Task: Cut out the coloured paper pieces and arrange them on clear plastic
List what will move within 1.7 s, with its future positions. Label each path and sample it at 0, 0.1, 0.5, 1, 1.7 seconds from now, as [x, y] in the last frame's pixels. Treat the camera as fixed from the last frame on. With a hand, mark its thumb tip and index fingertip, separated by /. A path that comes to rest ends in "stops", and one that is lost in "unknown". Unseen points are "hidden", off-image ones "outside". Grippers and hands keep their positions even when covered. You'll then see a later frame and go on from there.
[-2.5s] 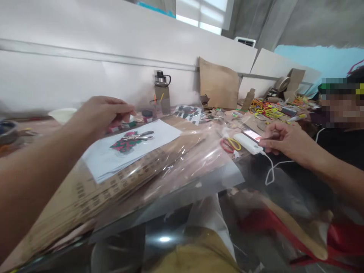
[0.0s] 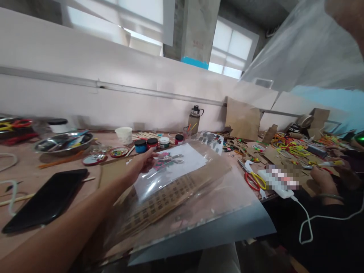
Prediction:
clear plastic sheet: hidden [237, 131] [191, 139] [190, 174] [183, 180]

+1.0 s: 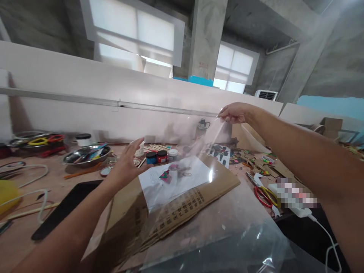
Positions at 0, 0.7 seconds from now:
clear plastic sheet: [199, 186] [192, 192]
left hand: [153, 163]/[143, 139] [153, 151]/[152, 156]
right hand: [216, 117]/[219, 115] [223, 126]/[221, 124]

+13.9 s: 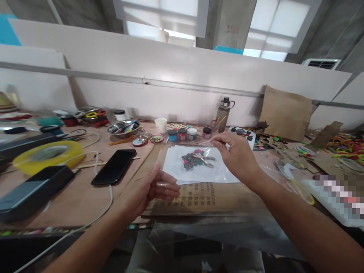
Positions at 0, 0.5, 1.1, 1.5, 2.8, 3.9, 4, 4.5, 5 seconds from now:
clear plastic sheet: [213, 190] [210, 188] [205, 175] [205, 172] [206, 169] [193, 177] stops
right hand: [214, 142]/[208, 145] [214, 140]/[208, 143] [210, 130]/[208, 135] [208, 128]/[206, 131] [199, 124]/[199, 116] [189, 130]/[184, 136] [189, 131]/[184, 137] [189, 133]/[190, 140] [189, 133]/[184, 136]

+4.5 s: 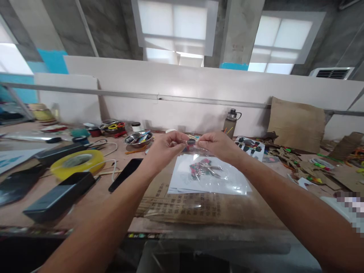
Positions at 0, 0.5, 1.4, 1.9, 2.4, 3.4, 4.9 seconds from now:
clear plastic sheet: [199, 186] [200, 186] [201, 186] [200, 186] [201, 186] [198, 185] [198, 171]
left hand: [189, 145]/[188, 142] [183, 141]/[183, 141] [181, 143]/[182, 146] [182, 140]/[183, 143] [182, 140]/[184, 144] [175, 135]/[176, 137] unknown
right hand: [198, 145]/[199, 151] [199, 145]/[194, 147] [201, 144]/[196, 146] [200, 145]/[195, 148] [199, 146]/[194, 150] [201, 146]/[197, 147] [293, 177]/[282, 176]

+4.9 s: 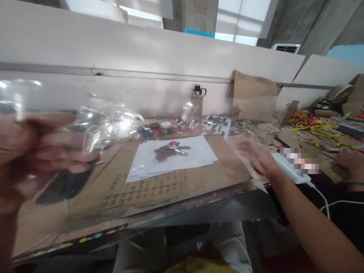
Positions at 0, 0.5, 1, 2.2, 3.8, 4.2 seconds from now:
clear plastic sheet: [159, 155] [147, 149] [132, 140] [183, 188] [191, 182] [183, 182]
right hand: [247, 143]/[239, 145] [231, 170]/[225, 167] [250, 140]/[228, 145] [195, 143]/[198, 127] [176, 131]/[171, 133] [179, 142]/[174, 141]

